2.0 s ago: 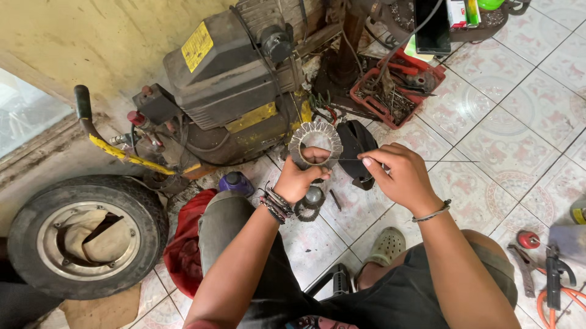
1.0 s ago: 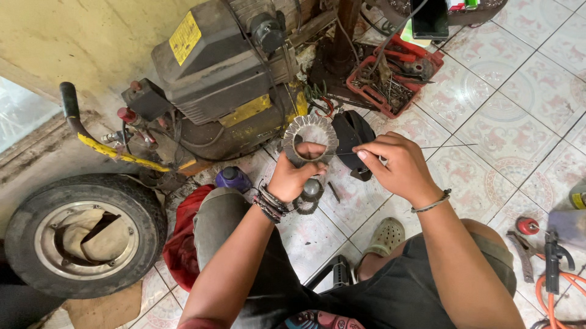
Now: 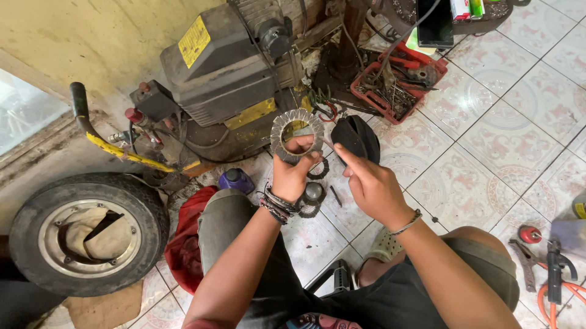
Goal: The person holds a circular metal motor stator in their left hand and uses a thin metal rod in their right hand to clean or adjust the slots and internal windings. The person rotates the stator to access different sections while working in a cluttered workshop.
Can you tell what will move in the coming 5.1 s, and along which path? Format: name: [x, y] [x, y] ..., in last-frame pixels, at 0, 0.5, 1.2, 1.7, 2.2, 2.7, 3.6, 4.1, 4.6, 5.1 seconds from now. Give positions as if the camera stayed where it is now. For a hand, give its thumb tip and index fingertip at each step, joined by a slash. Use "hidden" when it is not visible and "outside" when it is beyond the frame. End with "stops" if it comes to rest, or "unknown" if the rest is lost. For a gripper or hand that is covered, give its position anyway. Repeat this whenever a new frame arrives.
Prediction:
round slotted metal ring (stator-like plate): [298, 136] [293, 134] [293, 136] [309, 145] [307, 145] [267, 129] [308, 141] [311, 142] stops
long thin flat metal rod: [371, 185] [376, 182] [375, 184] [368, 186] [367, 186] [380, 196] [388, 179] [395, 159] [409, 157] [414, 155]
left hand: [318, 152]/[316, 139] [312, 149]/[310, 137] [311, 150]/[309, 138] [327, 160]/[327, 150] [326, 162]/[326, 151] [291, 143]/[289, 130] [321, 160]/[322, 146] [323, 162]/[327, 150] stops
right hand: [354, 169]/[336, 148] [356, 171]/[334, 149] [357, 173]/[334, 151] [350, 170]/[328, 148] [347, 169]/[327, 147] [359, 180]/[333, 160] [362, 158]/[346, 146] [366, 154]/[359, 156] [367, 157]/[366, 160] [368, 156]/[368, 160]

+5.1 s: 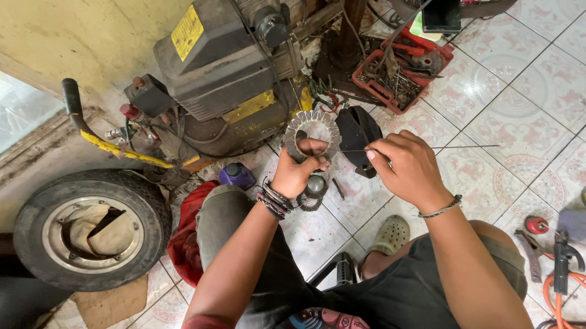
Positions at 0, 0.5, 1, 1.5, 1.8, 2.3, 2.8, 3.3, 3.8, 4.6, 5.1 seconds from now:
round slotted metal ring (stator-like plate): [312, 138] [314, 138] [317, 140] [307, 136] [307, 136] [304, 134] [297, 131] [298, 131] [298, 133] [277, 127] [314, 136]
long thin flat metal rod: [418, 148] [417, 148] [411, 146] [405, 153] [377, 189] [371, 185] [370, 186] [372, 185] [369, 185] [373, 191] [378, 180]
left hand: [323, 160]/[328, 148] [325, 161]/[330, 148] [328, 163]/[332, 150] [319, 157]/[323, 144] [323, 154]/[323, 140] [321, 150]/[321, 138] [315, 147]/[313, 134] [314, 147]/[315, 135] [316, 149]/[317, 137] [298, 141]/[297, 128] [326, 155]/[327, 142]
right hand: [370, 150]/[370, 154] [368, 151]/[367, 154] [361, 153]/[358, 154] [374, 146]/[365, 146] [354, 167]/[346, 136] [349, 168]/[331, 143] [350, 171]/[328, 148] [351, 169]/[326, 144] [347, 169]/[324, 144] [351, 178]/[322, 152] [356, 159]/[344, 140]

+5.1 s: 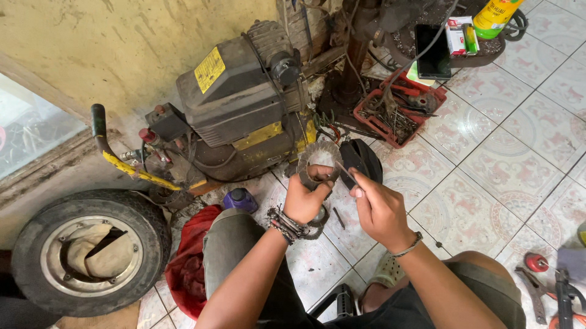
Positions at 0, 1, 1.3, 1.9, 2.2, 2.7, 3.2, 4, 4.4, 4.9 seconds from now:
long thin flat metal rod: [381, 208] [406, 204] [405, 190] [415, 179] [415, 179] [415, 178] [416, 178] [412, 180] [409, 178] [408, 183]
left hand: [331, 183]/[333, 171] [333, 188]/[337, 177] [333, 188]/[336, 175] [331, 186]/[336, 176] [320, 179]/[339, 176] [331, 198]/[342, 179] [330, 196]/[340, 179] [332, 195]/[342, 180] [329, 192]/[338, 176] [334, 196]/[341, 182]
right hand: [360, 188]/[350, 170] [368, 185]/[359, 176] [370, 186]/[360, 180] [376, 183]/[364, 179] [378, 183]/[368, 180] [378, 184]/[368, 180] [379, 184]/[367, 180] [372, 184]/[360, 182] [377, 181]/[366, 178] [372, 187]/[358, 184]

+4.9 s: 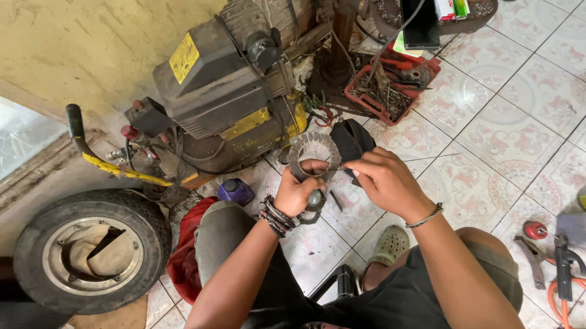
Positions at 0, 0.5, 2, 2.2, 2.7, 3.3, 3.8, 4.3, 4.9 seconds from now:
round slotted metal ring (stator-like plate): [314, 157] [313, 157] [313, 158] [312, 157] [316, 159] [315, 159] [308, 154] [300, 150] [296, 150]
long thin flat metal rod: [396, 163] [396, 159] [397, 162] [398, 162] [394, 165] [395, 163] [402, 155] [383, 189] [379, 193]
left hand: [322, 181]/[329, 167] [320, 182]/[329, 166] [321, 185]/[329, 166] [320, 183]/[329, 166] [322, 183]/[331, 168] [322, 183]/[330, 167] [317, 177]/[324, 161] [314, 170]/[315, 153] [312, 164]/[310, 151]
right hand: [360, 170]/[345, 168] [360, 168]/[346, 165] [358, 168]/[348, 166] [360, 168]/[349, 167] [353, 173]/[343, 171] [357, 171]/[346, 168] [366, 164]/[357, 161] [350, 172]/[345, 171] [347, 179]/[344, 178]

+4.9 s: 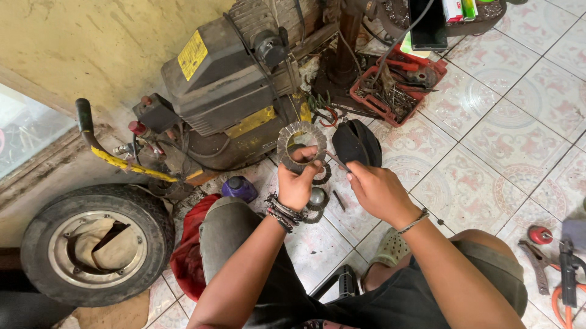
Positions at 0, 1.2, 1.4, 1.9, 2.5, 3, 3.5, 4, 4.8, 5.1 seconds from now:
round slotted metal ring (stator-like plate): [302, 147] [290, 143] [275, 137] [306, 149] [309, 150] [320, 154] [315, 154] [332, 177] [334, 176] [306, 143]
long thin flat metal rod: [385, 192] [387, 194] [393, 187] [398, 163] [404, 163] [405, 163] [412, 155] [418, 157] [414, 160] [411, 163]
left hand: [317, 161]/[316, 149] [308, 157]/[308, 145] [293, 153]/[292, 140] [317, 170]/[320, 155] [319, 171]/[325, 158] [328, 177]/[334, 163] [322, 169]/[328, 155] [322, 175]/[331, 155] [324, 173]/[327, 154] [317, 157]/[320, 150]
right hand: [353, 177]/[349, 176] [351, 175]/[341, 169] [360, 173]/[352, 166] [359, 162]/[354, 162] [357, 164]/[355, 162] [352, 168]/[351, 168] [366, 159]/[362, 159] [387, 145]/[378, 143] [382, 149]/[375, 148] [379, 150]/[371, 149]

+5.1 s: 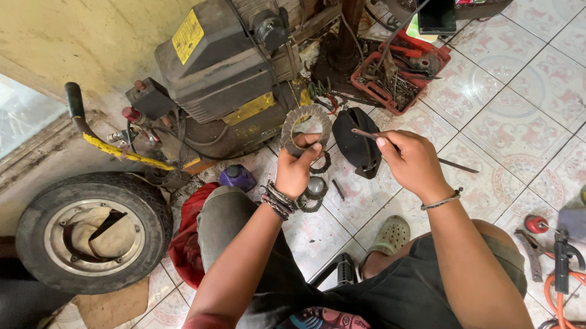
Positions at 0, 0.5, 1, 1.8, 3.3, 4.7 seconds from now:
round slotted metal ring (stator-like plate): [307, 131] [321, 139] stops
long thin flat metal rod: [415, 152] [413, 155] [402, 168] [415, 168] [407, 175] [409, 176]
left hand: [319, 145]/[322, 138] [336, 159]/[337, 147] [334, 160]/[336, 148] [335, 170]/[339, 153] stops
right hand: [382, 138]/[374, 137] [372, 146]/[363, 134] [369, 153]/[361, 146] [377, 151]/[386, 167] [361, 159]/[372, 180] [359, 161]/[371, 180]

